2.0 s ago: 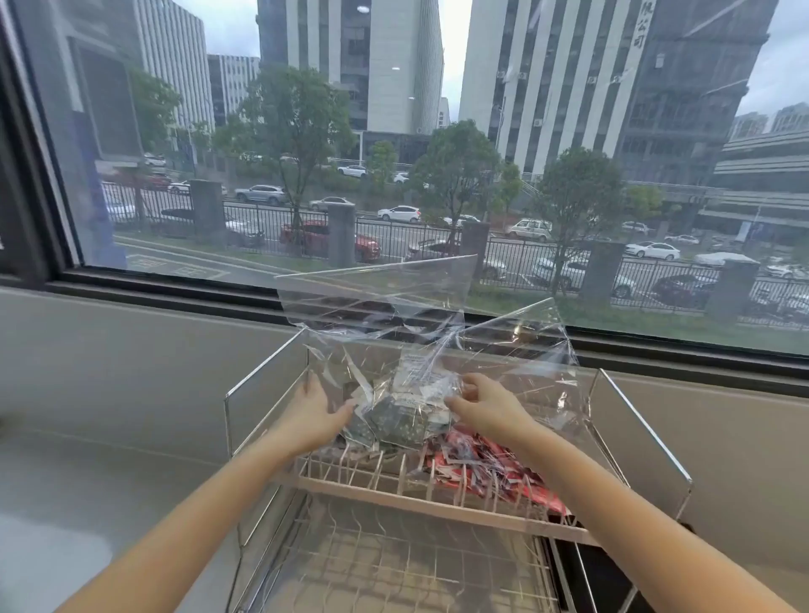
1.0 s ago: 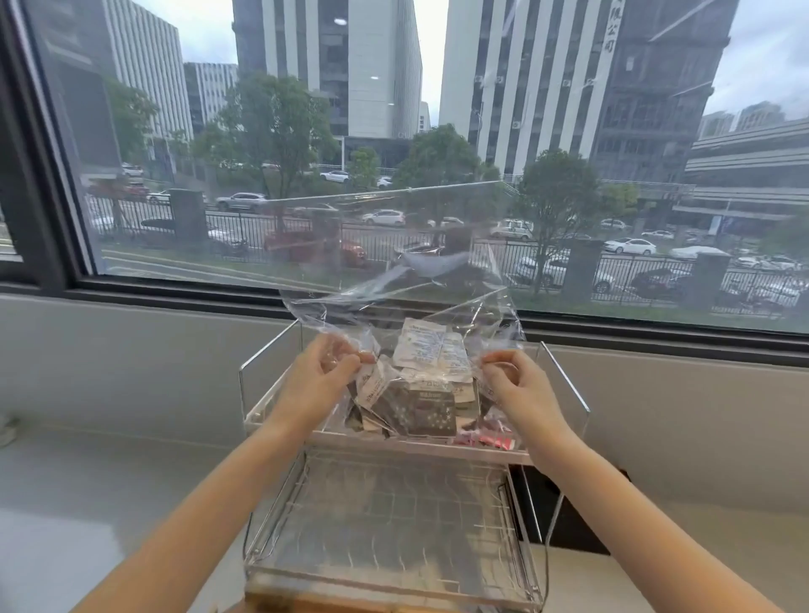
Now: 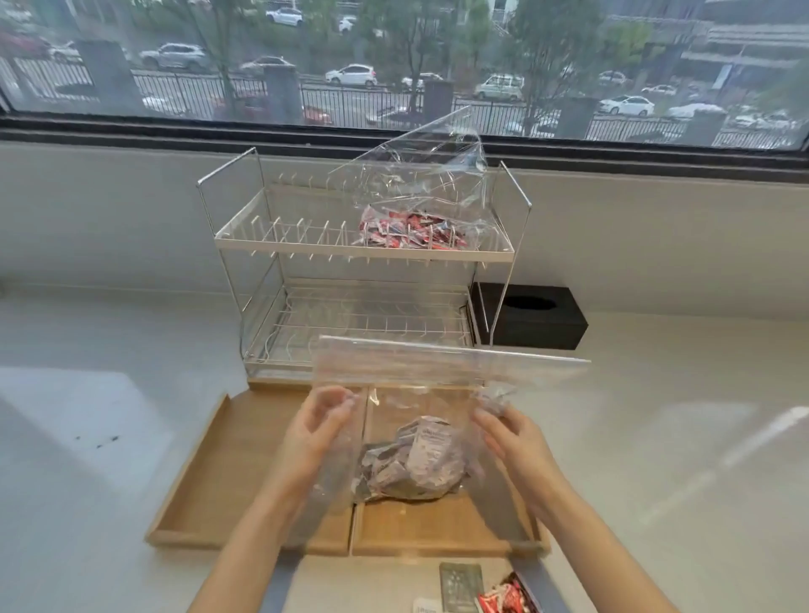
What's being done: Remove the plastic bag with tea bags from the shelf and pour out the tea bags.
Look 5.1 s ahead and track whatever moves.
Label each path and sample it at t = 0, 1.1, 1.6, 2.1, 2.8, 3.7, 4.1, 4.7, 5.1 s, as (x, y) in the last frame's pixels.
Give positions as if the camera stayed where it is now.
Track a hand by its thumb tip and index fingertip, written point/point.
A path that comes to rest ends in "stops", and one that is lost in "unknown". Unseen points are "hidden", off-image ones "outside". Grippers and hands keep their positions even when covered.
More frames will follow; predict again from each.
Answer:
clear zip bag (for green-white tea bags): (417, 420) (421, 407) (410, 431) (399, 404) (401, 392) (399, 392) (404, 390) (389, 392) (388, 391)
left hand: (365, 404)/(357, 392) (346, 358)/(360, 351) (355, 365)/(360, 355) (342, 367)/(350, 358) (316, 341)/(332, 347) (319, 351)/(338, 358) (324, 350)/(341, 361) (311, 345)/(323, 335) (375, 497)/(342, 453)
right hand: (470, 415)/(470, 397) (447, 250)/(426, 263) (366, 371)/(372, 378) (399, 284)/(384, 284) (448, 287)/(440, 297) (466, 303)/(472, 324) (485, 262)/(487, 263) (453, 435)/(459, 412) (443, 457)/(450, 442)

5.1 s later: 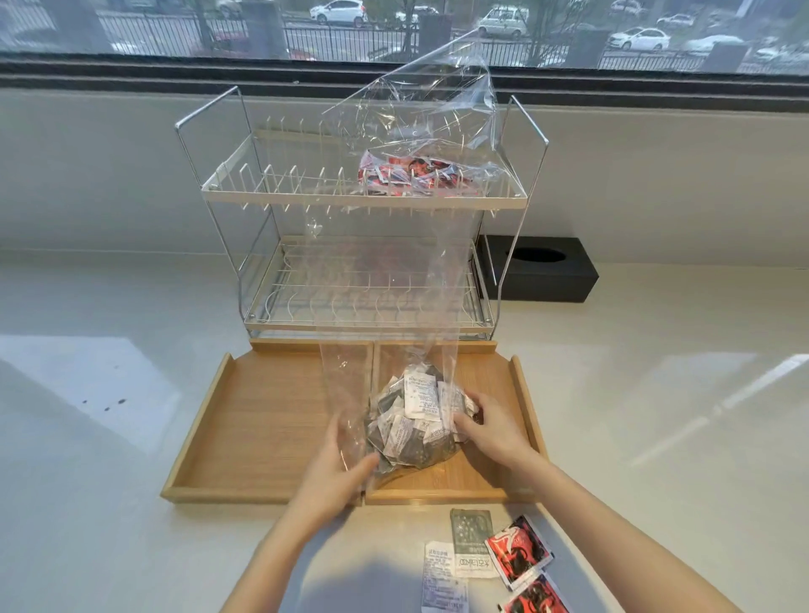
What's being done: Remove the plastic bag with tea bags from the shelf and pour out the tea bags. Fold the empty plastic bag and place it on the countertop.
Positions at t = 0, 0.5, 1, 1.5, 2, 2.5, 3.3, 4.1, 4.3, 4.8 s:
clear zip bag (for green-white tea bags): (394, 348) (424, 365) (449, 415) (455, 401) (475, 349) (476, 287) (439, 309) (421, 411) stops
bunch of green-white tea bags: (415, 420) (446, 439) (456, 458) (453, 406) (451, 390) (450, 421) stops
left hand: (386, 451)/(350, 410) (383, 436)/(380, 419) (398, 514)/(414, 473) (371, 420)/(386, 410) (364, 308)/(367, 297) (342, 198)/(344, 202) (341, 386)/(349, 380) (329, 399)/(330, 389) (340, 377)/(336, 380) (342, 375)/(324, 367)
right hand: (451, 411)/(457, 397) (505, 424)/(507, 442) (533, 496)/(524, 464) (572, 395)/(557, 397) (618, 264)/(612, 285) (649, 141)/(646, 174) (555, 350)/(552, 358) (530, 384)/(517, 375) (500, 367)/(509, 357) (500, 368)/(509, 362)

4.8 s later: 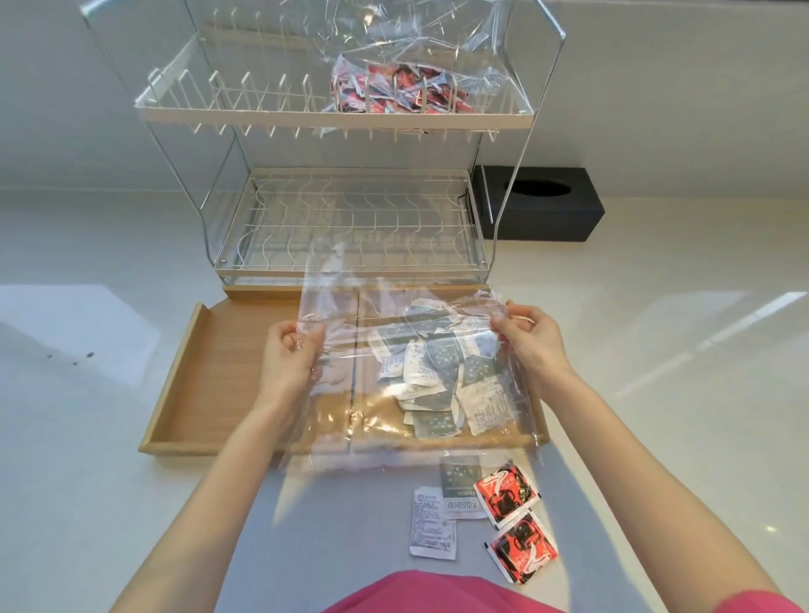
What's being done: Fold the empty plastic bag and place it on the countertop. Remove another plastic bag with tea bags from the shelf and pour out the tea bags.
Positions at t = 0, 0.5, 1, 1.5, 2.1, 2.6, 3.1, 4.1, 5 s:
clear zip bag (for green-white tea bags): (404, 360) (416, 379) (446, 374) (559, 348) (592, 299) (574, 299) (568, 299) (581, 297) (581, 297)
left hand: (323, 325)/(304, 316) (315, 343)/(322, 304) (321, 314)/(330, 313) (426, 272)/(437, 266) (560, 277)/(524, 235) (545, 266)/(525, 228) (552, 278)/(534, 252) (589, 263)/(571, 211) (418, 13)/outside
right hand: (494, 315)/(503, 308) (523, 324)/(517, 293) (591, 280)/(586, 286) (699, 261)/(688, 260) (661, 268)/(667, 244) (605, 267)/(618, 240) (582, 279)/(573, 254) (589, 263)/(601, 213) (501, 17)/outside

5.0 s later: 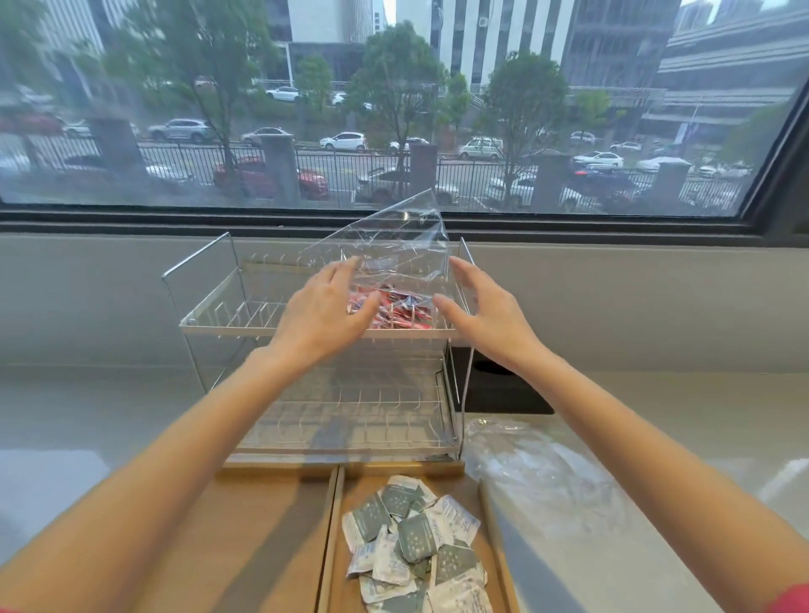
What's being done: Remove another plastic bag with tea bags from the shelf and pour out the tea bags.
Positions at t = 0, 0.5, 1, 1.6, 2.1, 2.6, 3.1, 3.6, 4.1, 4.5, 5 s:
clear zip bag (for red tea bags): (394, 268) (379, 268) (378, 274) (356, 193) (364, 456) (372, 509) (364, 514) (349, 533) (350, 535) (360, 516) (368, 532)
bunch of red tea bags: (392, 310) (378, 309) (378, 312) (358, 252) (352, 530) (352, 581) (338, 603) (336, 611) outside stops
left hand: (377, 287)/(355, 249) (337, 276)/(318, 275) (342, 288)/(336, 295) (308, 210)/(308, 214) (302, 451)/(309, 452) (292, 471)/(299, 460) (276, 440)/(293, 431) (294, 451)/(309, 442) (295, 458)/(305, 442) (288, 454)/(294, 449) (294, 444)/(300, 443)
right hand: (430, 290)/(447, 247) (411, 272)/(440, 255) (409, 280)/(430, 272) (400, 206)/(447, 174) (423, 463)/(440, 435) (458, 470)/(466, 464) (505, 313)/(478, 326) (303, 438)/(307, 479) (320, 468)/(328, 486) (347, 385)/(337, 409) (383, 459)/(381, 501)

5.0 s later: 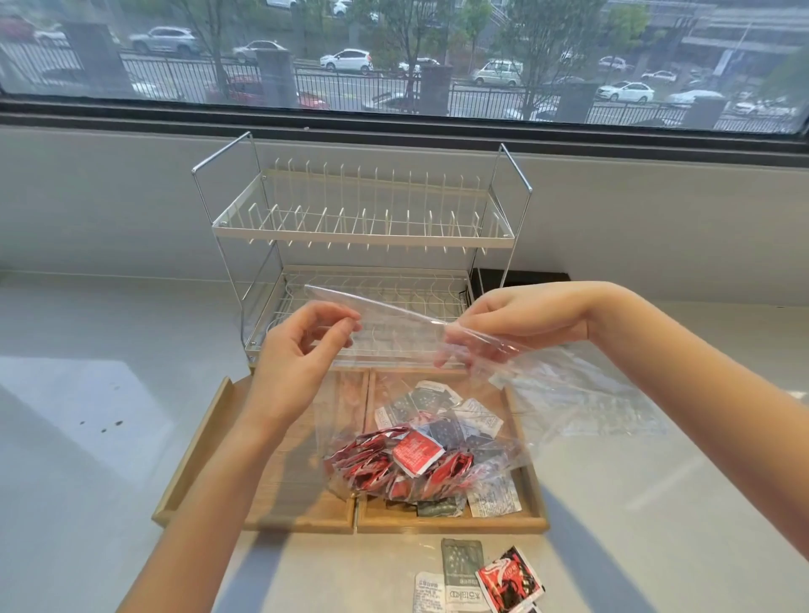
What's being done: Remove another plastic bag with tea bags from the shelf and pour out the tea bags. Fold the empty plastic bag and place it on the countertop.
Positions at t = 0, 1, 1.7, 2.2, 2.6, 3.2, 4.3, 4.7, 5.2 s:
clear zip bag (for red tea bags): (427, 398) (431, 356) (425, 352) (411, 363) (411, 363) (314, 381) (236, 416) (216, 367) (204, 296)
bunch of red tea bags: (402, 466) (402, 462) (397, 459) (394, 456) (400, 453) (329, 450) (294, 428) (282, 421) (285, 454)
left hand: (354, 321)/(363, 317) (345, 314)/(354, 310) (331, 296)/(342, 288) (373, 470)/(349, 425) (350, 462)/(350, 444) (217, 465)/(221, 492) (105, 385)/(128, 383) (50, 310)/(70, 314) (9, 224)/(24, 219)
right hand: (442, 335)/(440, 372) (530, 251)/(535, 264) (476, 431)/(505, 381) (452, 466)/(468, 421) (461, 463)/(464, 431) (389, 441)/(383, 447) (361, 355)/(350, 347) (360, 274)/(345, 268) (368, 190)/(350, 182)

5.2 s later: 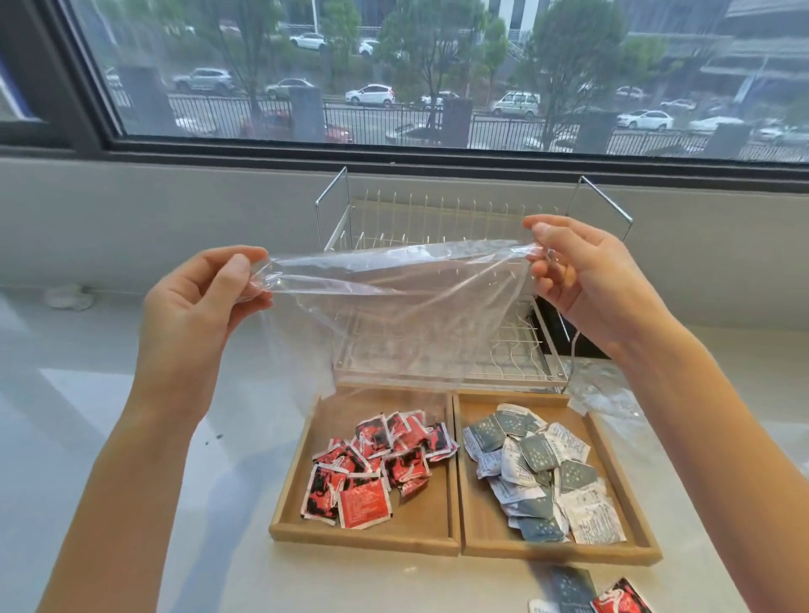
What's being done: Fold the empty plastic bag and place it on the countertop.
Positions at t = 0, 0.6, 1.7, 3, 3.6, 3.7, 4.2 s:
clear zip bag (for red tea bags): (392, 316) (476, 365) (514, 463) (542, 467) (644, 462) (668, 468) (702, 430)
left hand: (242, 252)/(267, 249) (385, 420)/(386, 385) (423, 432)/(406, 417) (445, 413)/(460, 412) (516, 384)/(533, 383) (540, 390)/(560, 390) (629, 381)/(609, 347)
right hand: (534, 222)/(521, 215) (603, 409)/(598, 401) (595, 436)/(592, 419) (644, 406)/(642, 405) (763, 384)/(765, 396) (785, 389)/(788, 400) outside/(794, 371)

